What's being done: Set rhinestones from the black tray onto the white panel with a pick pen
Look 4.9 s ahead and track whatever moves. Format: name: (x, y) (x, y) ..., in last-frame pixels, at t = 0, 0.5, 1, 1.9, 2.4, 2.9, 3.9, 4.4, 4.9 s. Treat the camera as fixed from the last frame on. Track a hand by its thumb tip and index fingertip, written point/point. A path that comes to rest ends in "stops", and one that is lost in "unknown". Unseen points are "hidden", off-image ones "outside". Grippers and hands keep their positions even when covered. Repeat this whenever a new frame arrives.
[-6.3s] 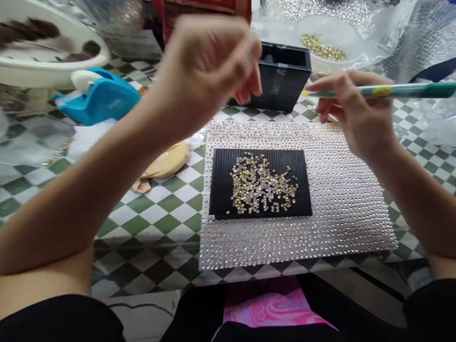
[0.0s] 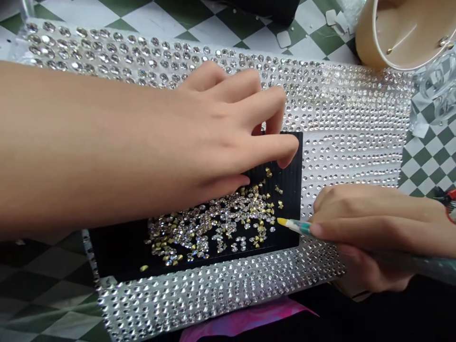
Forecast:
left hand: (246, 149)/(271, 162) (245, 150)/(269, 164) (254, 183)/(269, 152) (251, 187)/(265, 153) (251, 152)/(270, 164) (244, 161)/(271, 165) (240, 155)/(274, 164) (250, 153)/(269, 159) (248, 171)/(270, 163)

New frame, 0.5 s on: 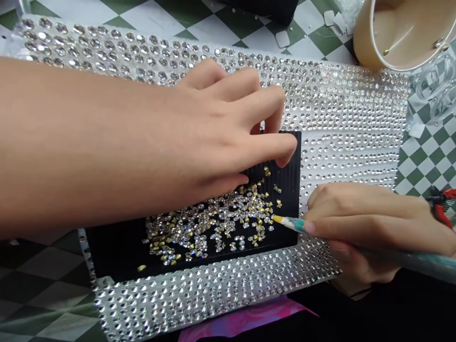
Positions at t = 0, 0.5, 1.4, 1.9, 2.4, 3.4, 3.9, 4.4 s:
left hand: (243, 149)/(267, 164) (253, 182)/(267, 152) (249, 186)/(264, 153) (249, 151)/(269, 163) (242, 160)/(269, 165) (239, 154)/(272, 164) (249, 152)/(268, 158) (246, 170)/(269, 162)

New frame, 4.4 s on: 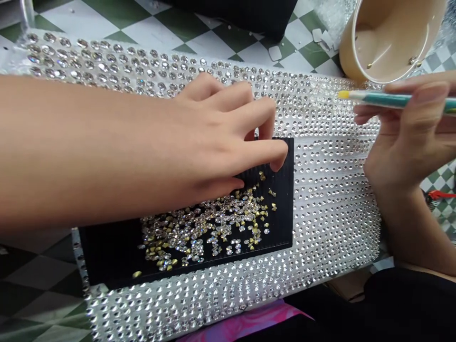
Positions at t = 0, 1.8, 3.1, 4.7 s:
teal pick pen with yellow tip: (403, 101) (353, 246) hidden hidden
right hand: (406, 90)/(364, 93) (318, 241)/(282, 224) unknown

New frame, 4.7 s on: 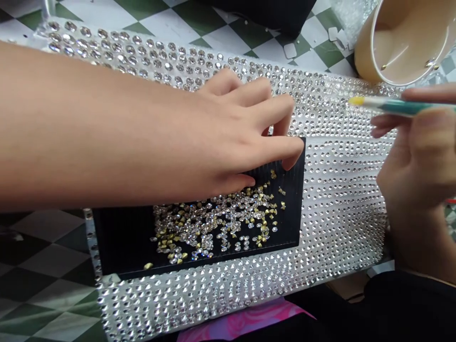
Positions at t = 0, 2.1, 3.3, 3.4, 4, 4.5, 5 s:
teal pick pen with yellow tip: hidden hidden (379, 239) (371, 242) (369, 245) (369, 245) (443, 101)
left hand: (268, 157)/(282, 163) (250, 164)/(275, 167) (256, 166)/(279, 166) (256, 156)/(277, 165) (253, 172)/(282, 165) stops

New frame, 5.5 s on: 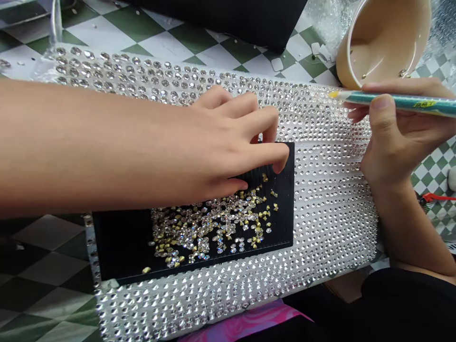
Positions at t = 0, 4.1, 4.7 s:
teal pick pen with yellow tip: (399, 102) (404, 117) (398, 108)
right hand: (380, 96)/(374, 88) (439, 103)/(435, 78) (371, 103)/(364, 96)

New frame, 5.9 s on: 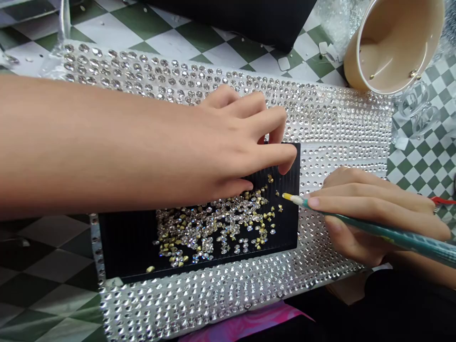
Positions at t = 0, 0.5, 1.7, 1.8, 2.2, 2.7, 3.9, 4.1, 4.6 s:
teal pick pen with yellow tip: (372, 227) (416, 133) hidden hidden (377, 233) (409, 194) outside outside (435, 24)
left hand: (251, 177)/(279, 172) (249, 176)/(278, 172) (251, 175)/(278, 171) (252, 175)/(278, 171) (252, 177)/(280, 172) (251, 177)/(277, 172) (247, 170)/(268, 170) stops
right hand: (319, 216)/(305, 210) (442, 119)/(427, 112) unknown

